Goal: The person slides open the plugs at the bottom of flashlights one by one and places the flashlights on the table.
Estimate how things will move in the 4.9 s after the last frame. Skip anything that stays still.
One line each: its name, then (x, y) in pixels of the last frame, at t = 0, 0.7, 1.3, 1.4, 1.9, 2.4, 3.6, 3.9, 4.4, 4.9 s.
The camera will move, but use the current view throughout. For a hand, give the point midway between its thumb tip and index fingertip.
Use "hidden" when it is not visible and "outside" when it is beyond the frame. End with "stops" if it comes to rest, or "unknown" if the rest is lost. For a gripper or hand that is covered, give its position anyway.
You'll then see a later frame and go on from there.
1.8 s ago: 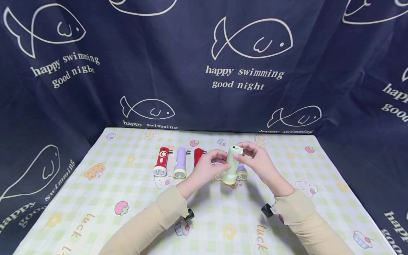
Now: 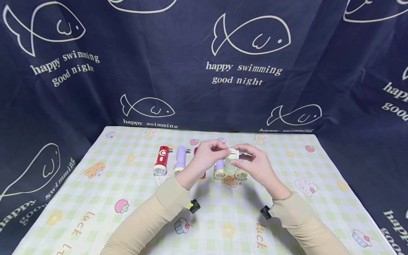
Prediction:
light green flashlight: (231, 161) (232, 162) (230, 163) (230, 163) (229, 162) (232, 159) (235, 161) (236, 160) (237, 151) (241, 146)
left hand: (233, 151) (235, 152) (234, 153) (234, 153) (233, 151) (235, 145) (238, 151) (238, 150) (238, 140) (243, 135)
right hand: (237, 155) (236, 155) (234, 156) (234, 156) (234, 154) (238, 150) (242, 145) (243, 145) (244, 146) (247, 147)

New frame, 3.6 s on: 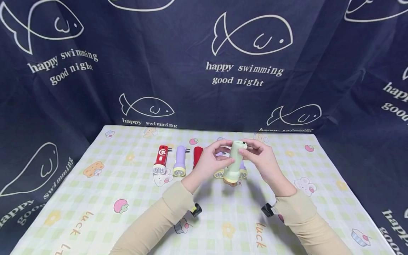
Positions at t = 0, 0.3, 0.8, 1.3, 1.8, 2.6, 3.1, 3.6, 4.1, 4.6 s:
light green flashlight: (235, 162) (236, 161) (237, 152) (241, 147) (251, 147) (266, 143) (267, 145) (264, 152) (263, 156) (261, 161)
left hand: (238, 152) (238, 150) (239, 141) (243, 136) (253, 138) (267, 150) (269, 152) (268, 157) (268, 165) (266, 167)
right hand: (243, 146) (243, 145) (244, 147) (248, 148) (258, 148) (273, 144) (275, 146) (273, 152) (271, 157) (269, 160)

